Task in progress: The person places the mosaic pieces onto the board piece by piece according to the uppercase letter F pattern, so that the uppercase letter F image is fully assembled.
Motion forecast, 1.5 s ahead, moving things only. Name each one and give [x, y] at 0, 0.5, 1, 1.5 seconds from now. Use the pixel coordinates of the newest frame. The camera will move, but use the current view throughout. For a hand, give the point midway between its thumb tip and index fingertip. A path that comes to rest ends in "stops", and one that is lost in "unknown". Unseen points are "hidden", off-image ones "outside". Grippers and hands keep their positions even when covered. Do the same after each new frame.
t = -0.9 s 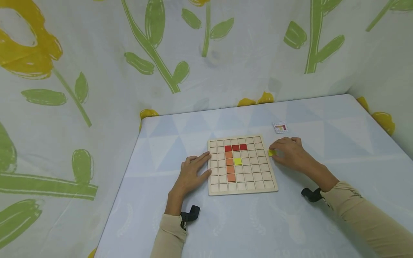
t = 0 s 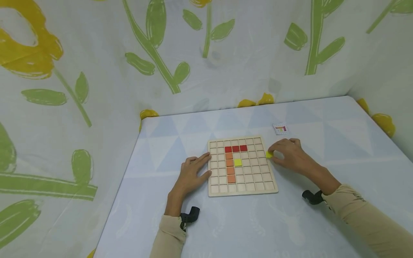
yellow square mosaic tile: [269, 155] [261, 156] [254, 159] [250, 161]
right hand: [271, 156] [262, 158] [255, 161] [251, 162]

